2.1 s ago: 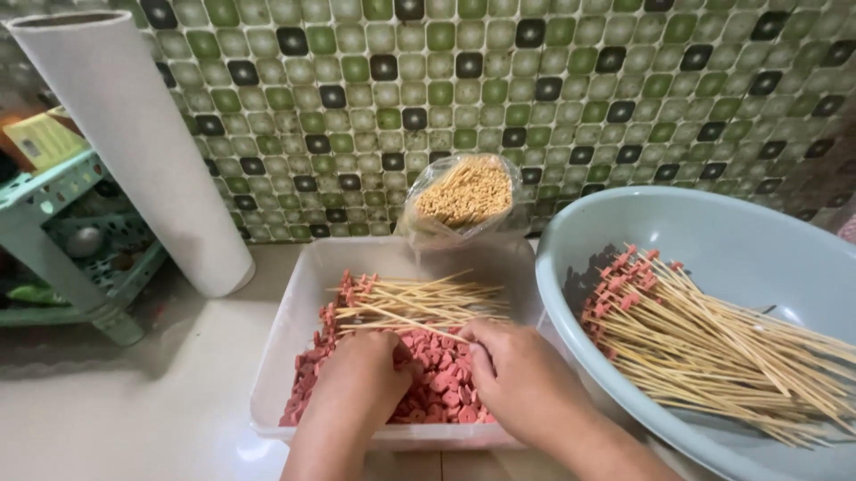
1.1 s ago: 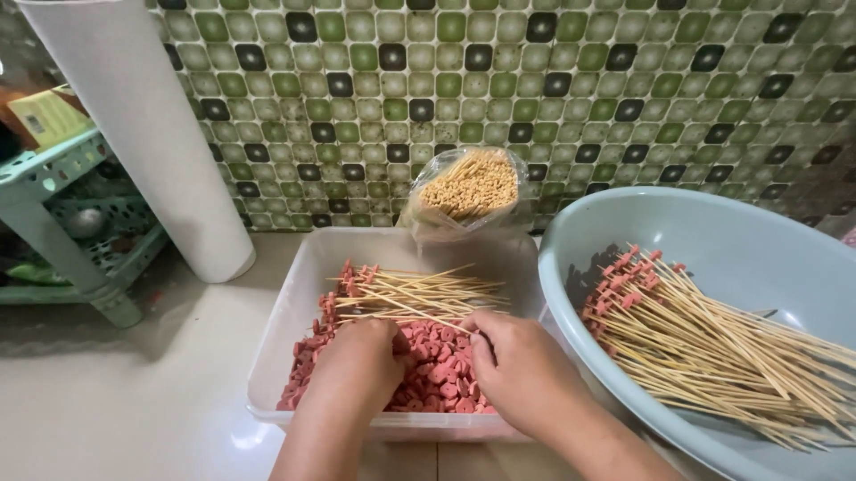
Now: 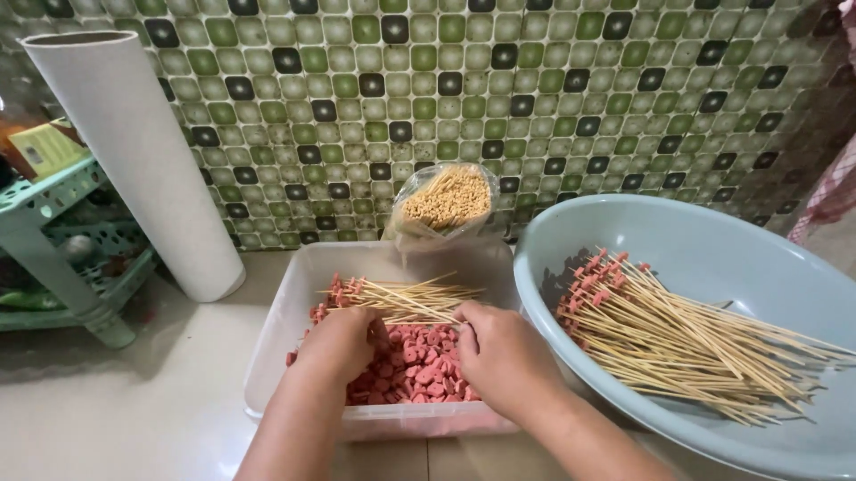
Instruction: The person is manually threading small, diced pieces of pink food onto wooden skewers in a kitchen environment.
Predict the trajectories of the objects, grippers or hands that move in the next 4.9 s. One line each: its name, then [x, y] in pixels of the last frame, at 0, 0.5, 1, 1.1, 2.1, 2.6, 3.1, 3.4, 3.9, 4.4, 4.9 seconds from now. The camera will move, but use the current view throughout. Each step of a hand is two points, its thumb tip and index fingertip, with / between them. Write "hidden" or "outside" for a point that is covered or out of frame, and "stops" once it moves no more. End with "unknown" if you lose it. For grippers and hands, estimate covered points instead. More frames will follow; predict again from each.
wooden skewer: [423, 314] [417, 309] [416, 314] [416, 313] [405, 306] [402, 304] [402, 310] stops
left hand: [353, 343]/[381, 344] [361, 335]/[373, 336] [351, 332]/[381, 336] [362, 328]/[381, 333] [353, 289]/[341, 277] [342, 290]/[339, 279] [344, 294]/[342, 280] [345, 291]/[341, 277] [351, 292]/[349, 275] [347, 296]/[348, 280] [349, 299]/[354, 280]
right hand: [466, 327]/[454, 330] [460, 323]/[454, 337] [462, 328]/[456, 344] [463, 328]/[457, 344] [461, 331]/[436, 311] [460, 331]/[435, 311] [457, 333]/[431, 316] stops

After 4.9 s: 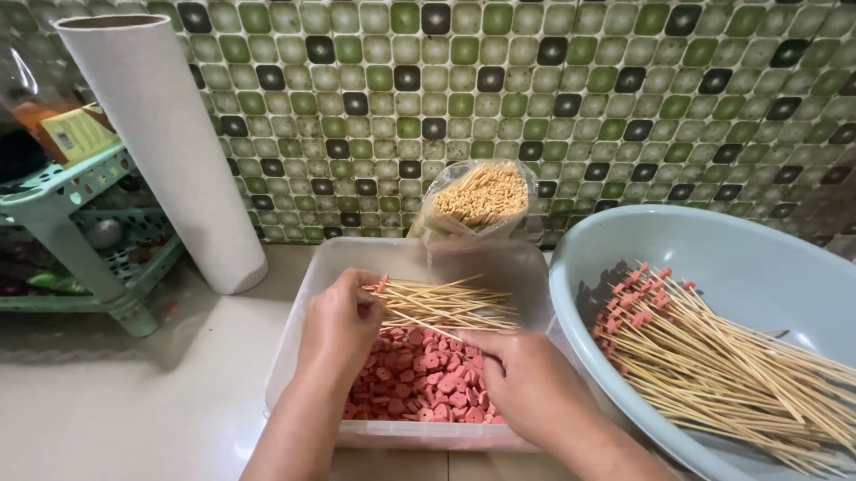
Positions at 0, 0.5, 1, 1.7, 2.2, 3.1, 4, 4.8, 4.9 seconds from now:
wooden skewer: [431, 327] [436, 328] [437, 333] [430, 304] hidden hidden hidden hidden hidden
wooden skewer: hidden hidden hidden hidden hidden hidden [366, 237] [429, 318] [438, 317]
left hand: [371, 307]/[377, 287] [366, 319]/[393, 319] [400, 329]/[412, 323] [391, 298]/[377, 290] [454, 216]/[455, 203] [414, 227]/[444, 215] [261, 247]/[270, 233] [358, 281]/[349, 274] [373, 284]/[350, 278]
right hand: [491, 357]/[457, 335] [491, 354]/[460, 333] [489, 354]/[459, 333] [481, 350]/[466, 334] [480, 358]/[498, 384] [484, 362]/[489, 379] [485, 340]/[501, 270] [471, 347]/[456, 331] [482, 345]/[462, 328]

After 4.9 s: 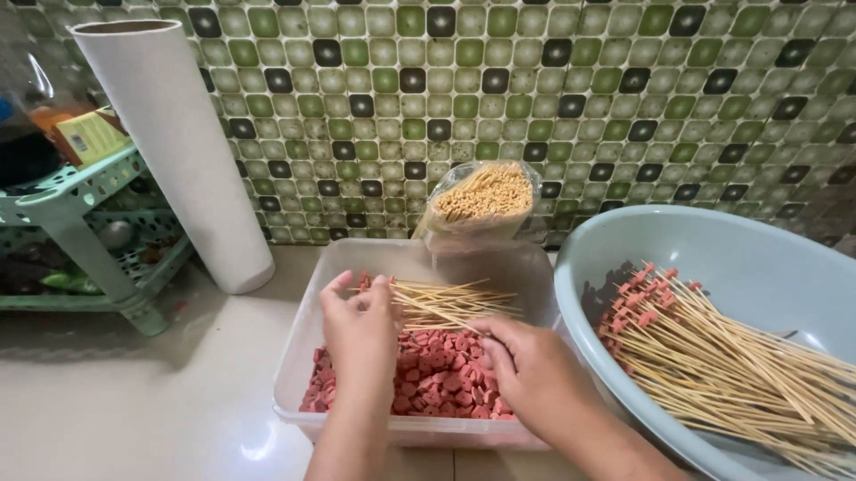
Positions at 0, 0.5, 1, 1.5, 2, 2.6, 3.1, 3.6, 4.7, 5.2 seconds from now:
left hand: [380, 282]/[357, 276] [406, 367]/[423, 365] [399, 343]/[412, 340] [365, 329]/[377, 330] [371, 302]/[374, 297] [374, 301]/[368, 292] [371, 295]/[373, 289] [390, 289]/[382, 287] [451, 208]/[445, 212] [445, 199]/[445, 212]
right hand: [488, 344]/[468, 327] [503, 354]/[472, 334] [502, 343]/[480, 326] [503, 344]/[483, 327] [501, 348]/[479, 328] [503, 348]/[477, 331] [501, 347]/[477, 328] [500, 349]/[474, 328] [486, 353]/[480, 353] [494, 356]/[498, 370]

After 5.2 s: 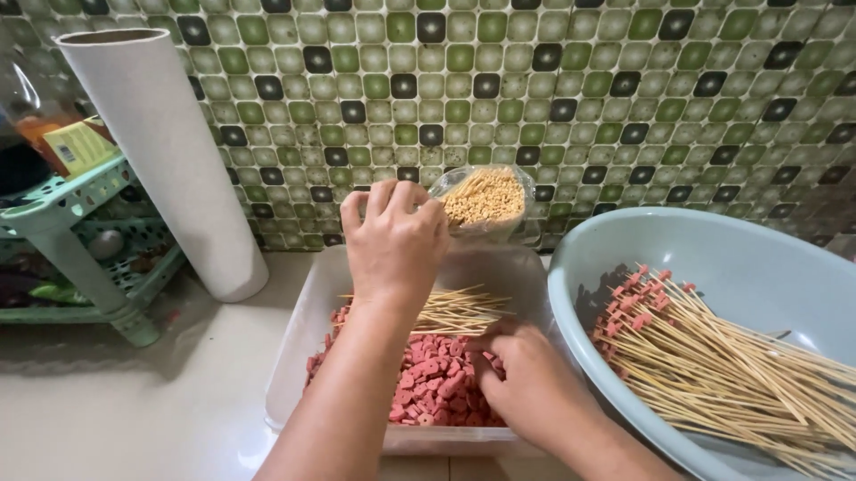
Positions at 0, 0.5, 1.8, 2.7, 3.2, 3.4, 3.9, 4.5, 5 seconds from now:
wooden skewer: hidden hidden [515, 324] [441, 340] [441, 353] [441, 357] [447, 362] [439, 351] [433, 352]
left hand: [430, 205]/[432, 218] [425, 199]/[425, 212] [440, 330]/[431, 330] [399, 365]/[400, 385] [371, 387]/[373, 370] [366, 384]/[370, 369] [369, 368]/[367, 371] [383, 348]/[380, 331] [379, 345]/[366, 323]
right hand: [484, 363]/[489, 376] [481, 363]/[494, 385] [505, 317]/[482, 321] [487, 360]/[472, 342] [495, 365]/[476, 362] [495, 364]/[480, 369] [497, 368]/[480, 369] [500, 368]/[476, 360] [502, 373]/[472, 363]

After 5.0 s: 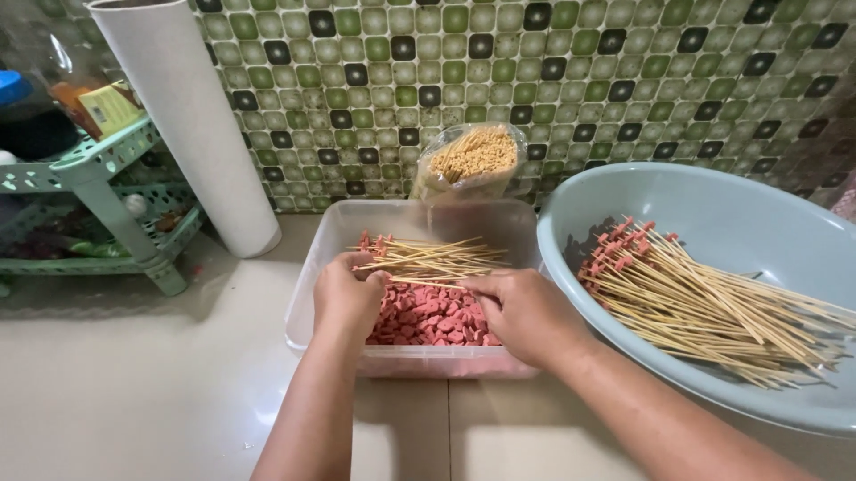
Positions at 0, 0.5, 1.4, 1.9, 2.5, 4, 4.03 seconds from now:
wooden skewer: [428, 283] [431, 282] [434, 284] [434, 289] [421, 264] hidden hidden
left hand: [381, 279]/[369, 263] [390, 280]/[374, 260] [406, 285]/[391, 271] [392, 301]/[410, 305] [370, 258]/[363, 252] [497, 327]/[503, 313] [500, 329]/[500, 309]
right hand: [487, 297]/[462, 291] [489, 298]/[465, 292] [487, 294]/[467, 292] [478, 293]/[462, 286] [477, 293]/[466, 292] [477, 267]/[472, 273] [480, 266]/[475, 275]

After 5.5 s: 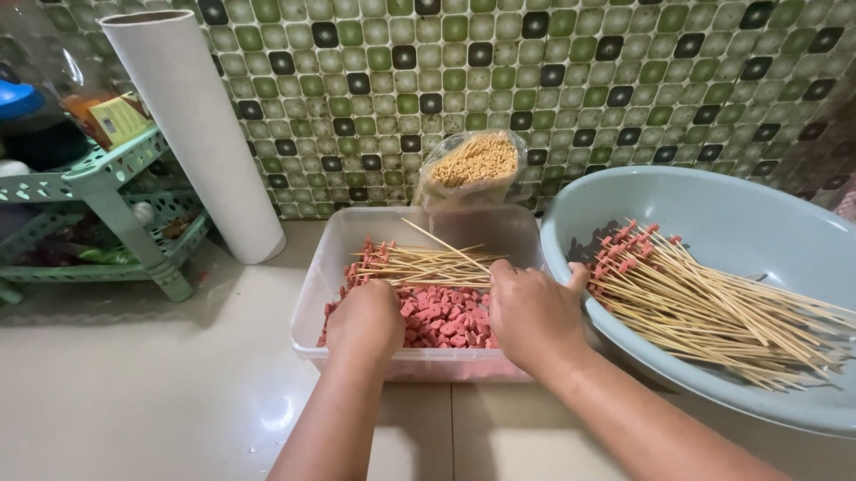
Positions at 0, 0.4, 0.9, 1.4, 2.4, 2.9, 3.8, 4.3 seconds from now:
wooden skewer: [452, 249] [445, 254] [432, 250] [421, 276] [417, 278] [417, 280] [431, 289] hidden
left hand: [386, 322]/[391, 323] [383, 321]/[391, 325] [384, 314]/[397, 307] [368, 273]/[353, 254] [348, 267]/[344, 252] [360, 271]/[350, 251] [403, 295]/[409, 296] [421, 186]/[414, 175]
right hand: [502, 286]/[498, 290] [494, 291]/[493, 296] [481, 289]/[480, 294] [483, 301]/[447, 285] [479, 300]/[446, 292] [478, 300]/[445, 290] [473, 302]/[452, 296] [471, 300]/[459, 302]

